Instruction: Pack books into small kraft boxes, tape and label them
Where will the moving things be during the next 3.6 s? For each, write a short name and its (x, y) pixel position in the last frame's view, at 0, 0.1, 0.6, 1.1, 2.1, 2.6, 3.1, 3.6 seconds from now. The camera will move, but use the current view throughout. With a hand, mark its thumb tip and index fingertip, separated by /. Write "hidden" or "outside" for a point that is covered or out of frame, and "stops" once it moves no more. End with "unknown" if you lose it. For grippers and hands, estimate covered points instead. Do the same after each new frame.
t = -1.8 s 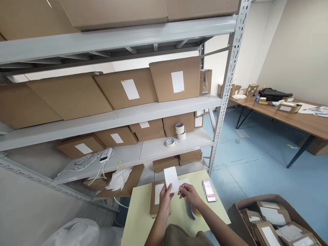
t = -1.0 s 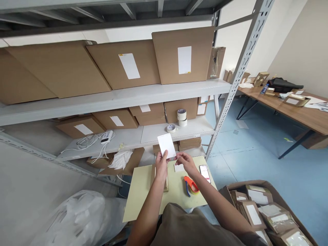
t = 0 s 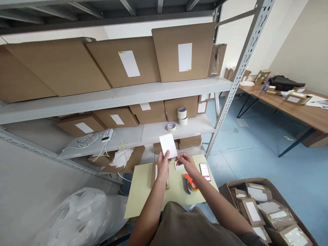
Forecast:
white adhesive label: (168, 146) (169, 147) (176, 151) (174, 160) (112, 172) (94, 180) (129, 168) (151, 171)
label backing paper: hidden hidden hidden hidden (138, 167) (120, 157) hidden hidden
left hand: (169, 151)/(168, 150) (169, 151)/(169, 150) (172, 156)/(172, 155) (169, 166)/(171, 166) (105, 175)/(110, 174) (89, 181)/(96, 180) (130, 180)/(130, 175) (148, 175)/(146, 172)
right hand: (178, 156)/(176, 158) (178, 156)/(177, 159) (171, 155)/(171, 158) (170, 167)/(171, 170) (139, 168)/(144, 164) (118, 157)/(122, 155) (127, 175)/(129, 177) (152, 175)/(153, 177)

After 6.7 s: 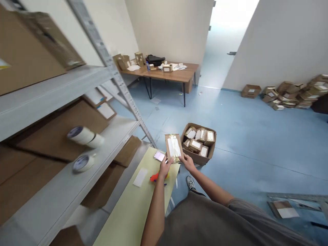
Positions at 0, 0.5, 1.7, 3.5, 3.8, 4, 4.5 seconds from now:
white adhesive label: (174, 147) (208, 133) hidden hidden hidden hidden hidden
small taped kraft box: (174, 148) (205, 139) (211, 152) stops
orange and blue tape dispenser: (156, 178) (156, 178) (156, 178) (165, 175) (157, 174) (147, 180) (116, 210)
left hand: (173, 158)/(170, 151) (205, 137)/(202, 135) (170, 153)/(166, 148) (164, 195)/(161, 193) (155, 199)/(153, 197) (139, 209)/(137, 205) outside/(88, 231)

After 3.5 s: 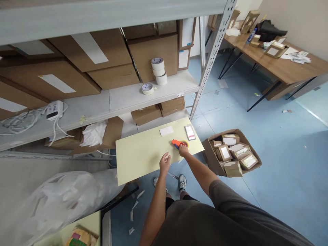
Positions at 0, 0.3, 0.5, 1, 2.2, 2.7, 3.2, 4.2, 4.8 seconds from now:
orange and blue tape dispenser: (179, 144) (176, 138) (169, 134) (145, 130) (130, 121) (135, 109) (128, 99) (132, 99) (132, 99)
left hand: (170, 154)/(169, 152) (164, 150)/(163, 148) (152, 145)/(152, 141) (120, 132)/(125, 125) (97, 117)/(104, 118) (99, 111)/(96, 105) (98, 129)/(85, 121) (90, 178)/(85, 172) outside
right hand: (179, 149)/(178, 145) (177, 144)/(177, 141) (171, 141)/(171, 138) (146, 139)/(146, 137) (133, 127)/(130, 122) (143, 113)/(137, 107) (133, 103)/(127, 97) (112, 151)/(107, 144) outside/(60, 242)

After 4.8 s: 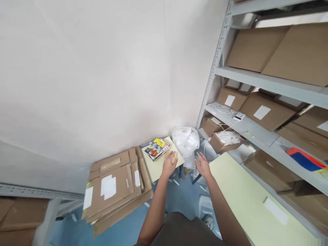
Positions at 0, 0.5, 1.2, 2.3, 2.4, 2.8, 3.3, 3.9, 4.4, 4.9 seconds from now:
yellow and purple cartoon book: (156, 148) (156, 148) (156, 147) (157, 146) (162, 145) (194, 152) (252, 174) (261, 168) (268, 165) (290, 166)
left hand: (176, 158)/(176, 152) (156, 159)/(156, 153) (152, 154)/(151, 150) (149, 147)/(149, 146) (153, 147)/(154, 146) (186, 155)/(187, 149) (239, 172)/(240, 165) (260, 175)/(263, 171) (260, 161)/(264, 161) (288, 178)/(288, 170)
right hand: (195, 160)/(196, 153) (171, 156)/(171, 150) (162, 152)/(162, 147) (159, 148)/(163, 145) (165, 147)/(167, 145) (201, 156)/(200, 154) (265, 186)/(263, 183) (257, 174)/(262, 173) (275, 174)/(274, 172) unknown

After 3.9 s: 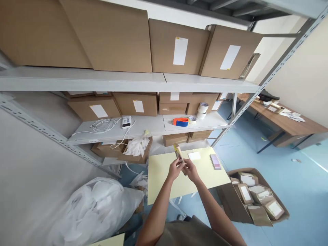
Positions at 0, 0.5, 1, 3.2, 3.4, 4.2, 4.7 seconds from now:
yellow and purple cartoon book: (179, 157) (181, 154) (186, 143) (158, 166) stops
left hand: (184, 164)/(181, 157) (176, 159)/(177, 152) (193, 153)/(188, 145) (157, 175)/(155, 170) (156, 175)/(155, 168) (175, 146)/(174, 138) (175, 149)/(174, 141)
right hand: (183, 166)/(183, 160) (188, 158)/(186, 153) unknown

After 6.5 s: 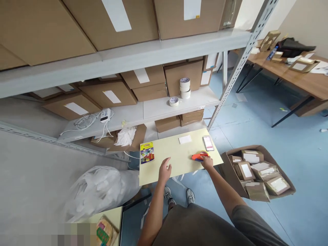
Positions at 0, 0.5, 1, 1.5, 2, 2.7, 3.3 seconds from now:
large white plastic bag: (102, 191) (102, 191) (102, 191) (102, 191) (66, 218) (29, 236) (36, 230)
left hand: (170, 165)/(171, 157) (146, 177)/(144, 170) (92, 213)/(89, 208) (78, 221)/(80, 212) outside/(68, 244) outside/(57, 239) (30, 245)/(35, 238)
right hand: (202, 161)/(200, 157) (173, 158)/(172, 151) (120, 186)/(117, 180) (96, 194)/(94, 187) (82, 195)/(80, 192) (56, 213)/(54, 206) (83, 203)/(80, 195)

